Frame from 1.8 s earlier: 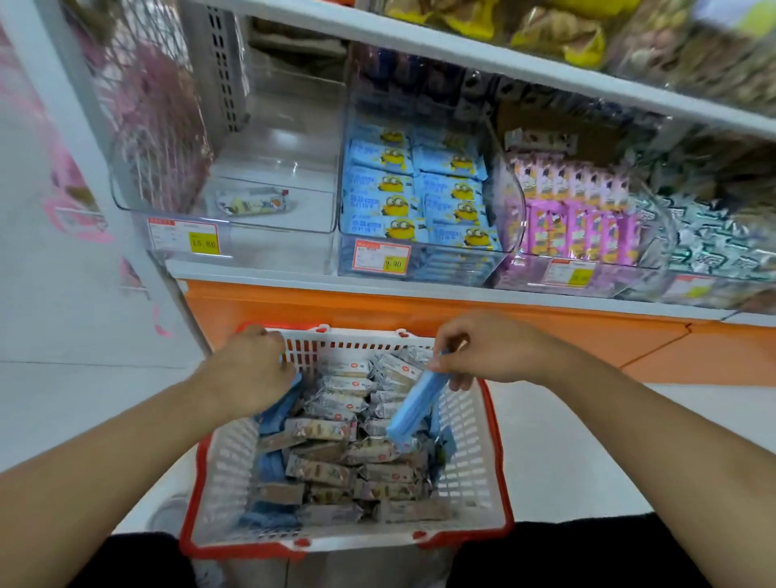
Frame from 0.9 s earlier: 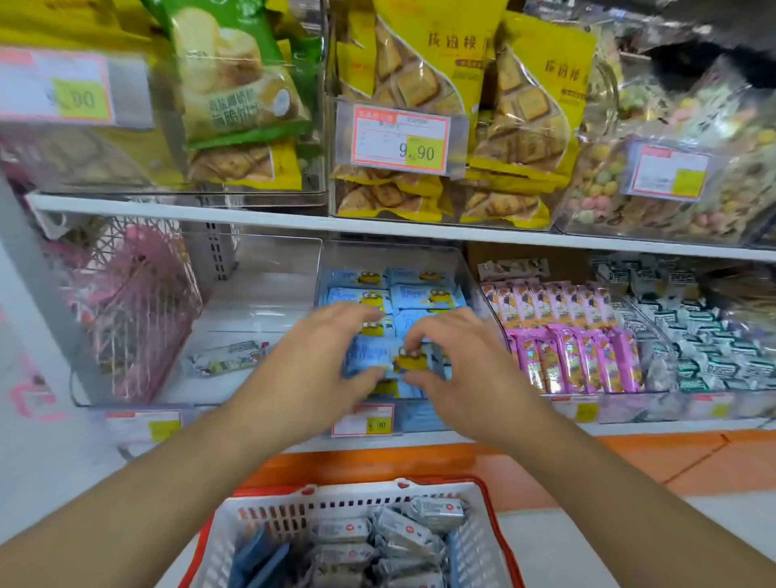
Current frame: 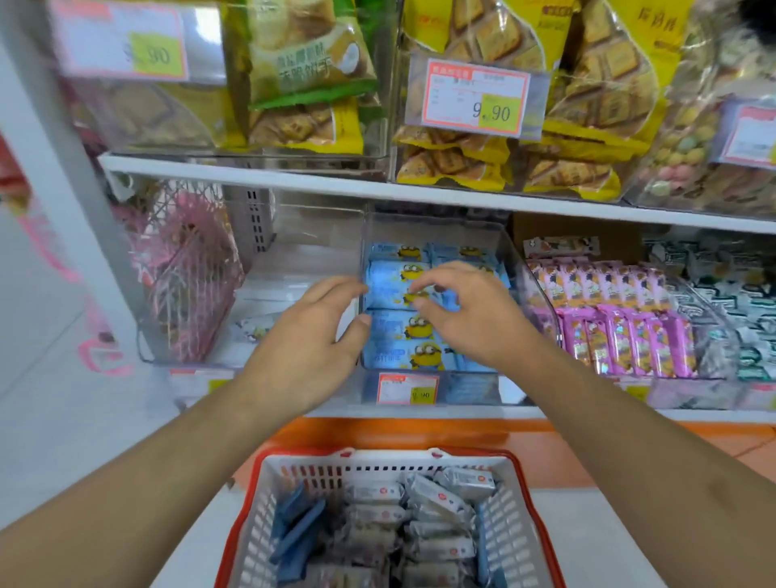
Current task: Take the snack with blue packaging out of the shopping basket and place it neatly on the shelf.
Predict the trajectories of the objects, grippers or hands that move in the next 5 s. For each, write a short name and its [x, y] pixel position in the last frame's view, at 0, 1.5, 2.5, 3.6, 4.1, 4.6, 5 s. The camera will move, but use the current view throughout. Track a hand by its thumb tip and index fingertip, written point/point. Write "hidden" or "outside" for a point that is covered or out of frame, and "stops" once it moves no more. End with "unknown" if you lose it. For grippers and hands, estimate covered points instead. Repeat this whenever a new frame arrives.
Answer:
blue Minion snack packet: hidden [329, 533] [442, 351] [492, 295] [478, 295] stops
left hand: [363, 313]/[366, 283] [254, 521]/[230, 485] [465, 391]/[440, 333] [483, 296]/[486, 292] [444, 348]/[458, 340] [278, 516]/[243, 498] [279, 514]/[250, 507]
right hand: [418, 299]/[412, 292] [325, 543]/[321, 495] [473, 388]/[474, 339] [566, 295]/[552, 278] [570, 329]/[566, 314] [331, 547]/[321, 501] [294, 537]/[289, 507]

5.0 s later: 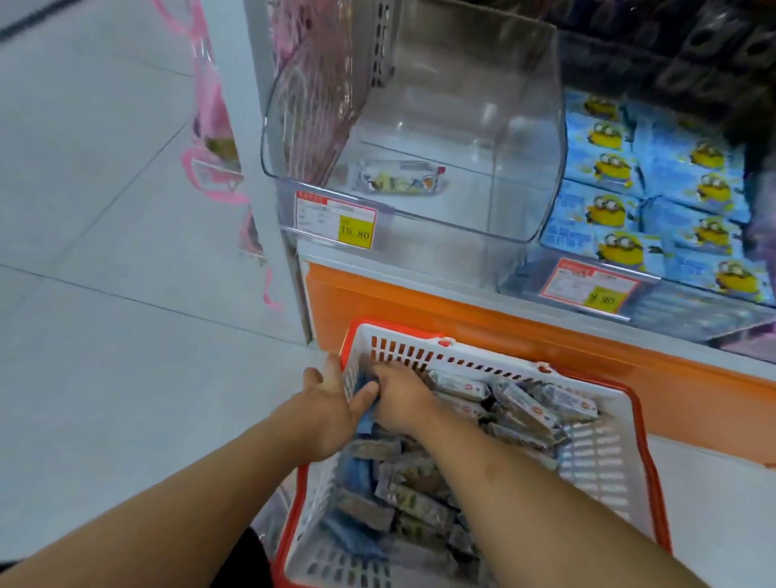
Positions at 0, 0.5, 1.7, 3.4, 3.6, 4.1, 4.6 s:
blue Minion snack packet: [365, 400] [483, 420] [608, 191] [612, 201] stops
blue Minion snack packet: hidden hidden hidden [362, 397] [387, 407] [606, 372] [722, 220]
left hand: [377, 383]/[342, 367] [425, 396]/[412, 333] [581, 165]/[597, 121] [377, 398]/[339, 346] [385, 394]/[336, 342] [613, 362]/[596, 347] [749, 232]/[770, 173]
right hand: [375, 404]/[370, 376] [488, 388]/[481, 383] [612, 207]/[611, 192] [374, 425]/[365, 416] [391, 422]/[391, 418] [650, 405]/[680, 352] outside

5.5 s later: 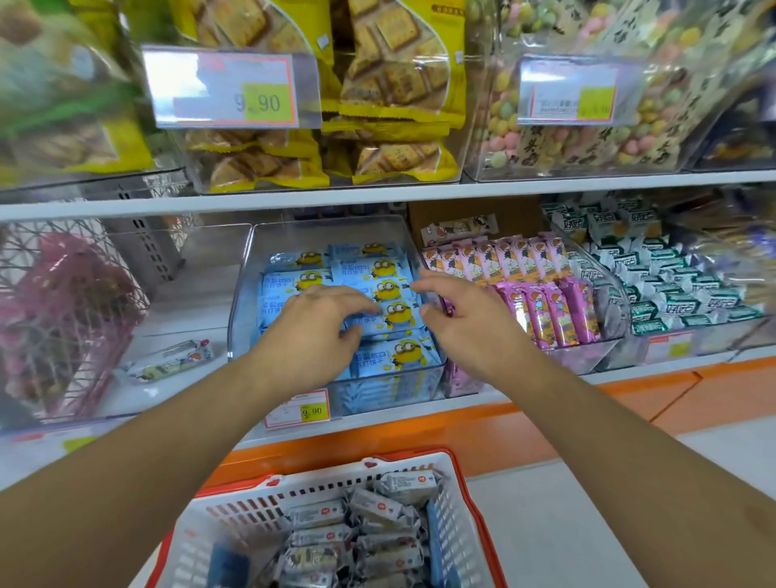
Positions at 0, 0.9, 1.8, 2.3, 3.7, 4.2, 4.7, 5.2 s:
blue Minion snack packet: hidden hidden [269, 552] [333, 408] [303, 364] [291, 370] stops
left hand: [362, 323]/[381, 306] [191, 571]/[162, 523] [192, 510]/[192, 520] [322, 445]/[317, 441] [289, 400]/[301, 369] outside/[138, 556] outside/[152, 560] outside/[165, 549]
right hand: [424, 304]/[410, 283] outside [259, 546]/[266, 529] [324, 398]/[332, 360] [337, 370]/[322, 354] outside outside outside

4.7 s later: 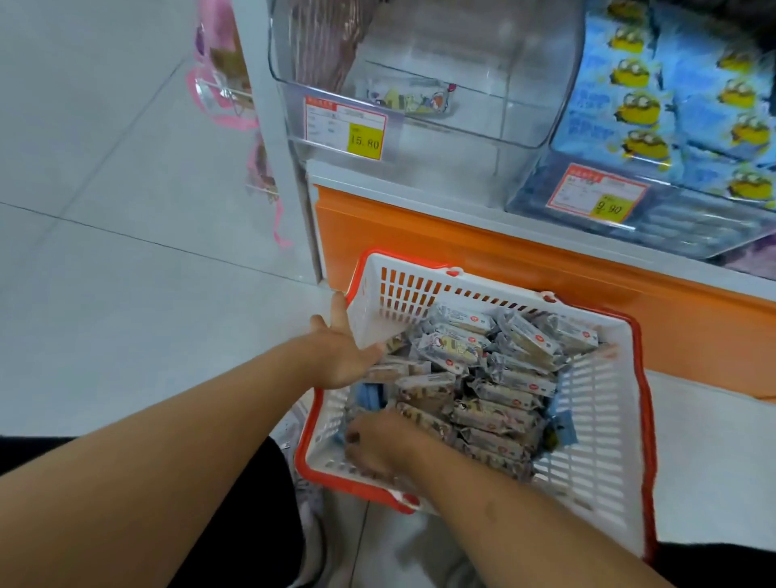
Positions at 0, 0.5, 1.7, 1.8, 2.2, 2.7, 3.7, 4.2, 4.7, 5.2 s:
blue Minion snack packet: hidden [446, 407] [759, 192] [762, 172] outside [742, 166] stops
left hand: [383, 346]/[343, 288] [395, 321]/[375, 282] outside outside outside/[764, 85] [752, 186]/[725, 172] [388, 305]/[351, 263] [380, 327]/[354, 275] [387, 325]/[355, 273] [455, 296]/[448, 292]
right hand: [350, 441]/[353, 443] [467, 372]/[436, 381] outside outside outside outside [448, 389]/[447, 385] [352, 413]/[351, 401] [374, 388]/[381, 389] [516, 321]/[518, 302]

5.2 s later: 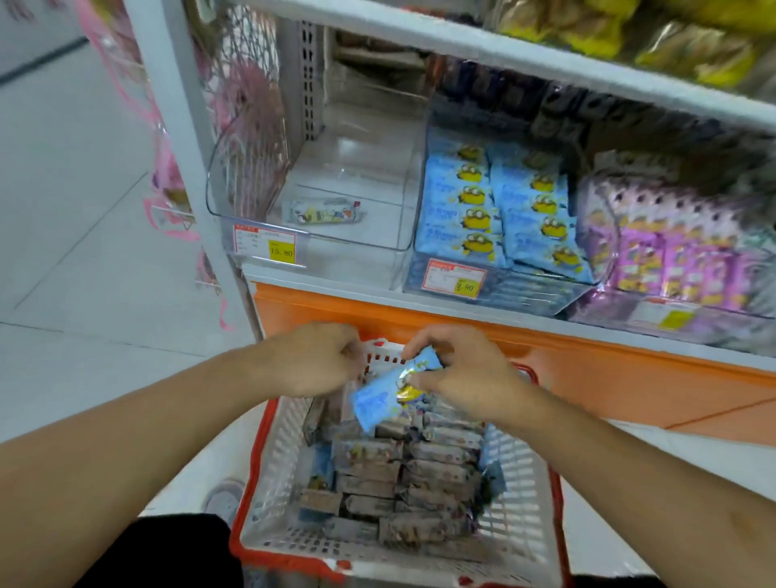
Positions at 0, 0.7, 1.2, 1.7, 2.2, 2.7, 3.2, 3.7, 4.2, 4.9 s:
blue Minion snack packet: [395, 389] [528, 200] [451, 144] [445, 143] [464, 145] stops
blue Minion snack packet: hidden hidden hidden hidden hidden hidden hidden hidden [476, 395] [505, 257]
left hand: [362, 363]/[359, 361] [484, 176]/[487, 158] [448, 152]/[447, 138] [450, 147]/[457, 138] [429, 252]/[426, 258] [338, 408]/[310, 366] [345, 415]/[309, 381] [341, 417]/[307, 389] [367, 404]/[356, 369] [515, 249]/[483, 241]
right hand: [409, 379]/[405, 363] [530, 218]/[547, 190] [462, 157]/[461, 139] [451, 144]/[444, 127] [490, 323]/[501, 313] [457, 411]/[466, 419] [446, 429]/[493, 405] [453, 436]/[477, 429] [497, 426]/[481, 378] [502, 299]/[528, 256]

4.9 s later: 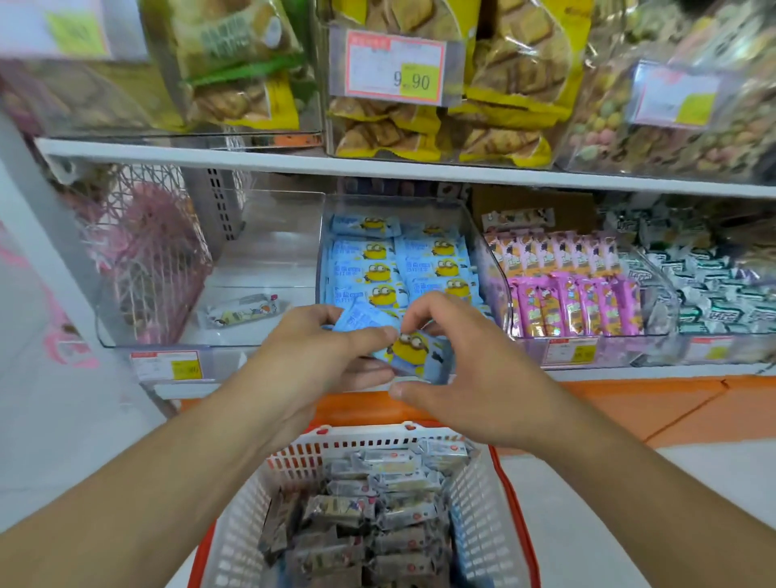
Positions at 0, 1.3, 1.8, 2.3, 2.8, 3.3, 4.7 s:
blue Minion snack packet: [394, 341] [445, 228] [428, 228] stops
blue Minion snack packet: outside outside outside outside outside [447, 549] [357, 243]
left hand: [398, 334]/[376, 326] [435, 223]/[426, 236] [420, 285]/[422, 276] [253, 519]/[221, 466] [282, 538]/[222, 476] [264, 528]/[238, 469] [347, 277]/[342, 255]
right hand: [393, 386]/[409, 340] [471, 282]/[488, 244] [479, 307]/[490, 272] [453, 557]/[455, 552] outside [484, 553]/[465, 536] [362, 251]/[354, 240]

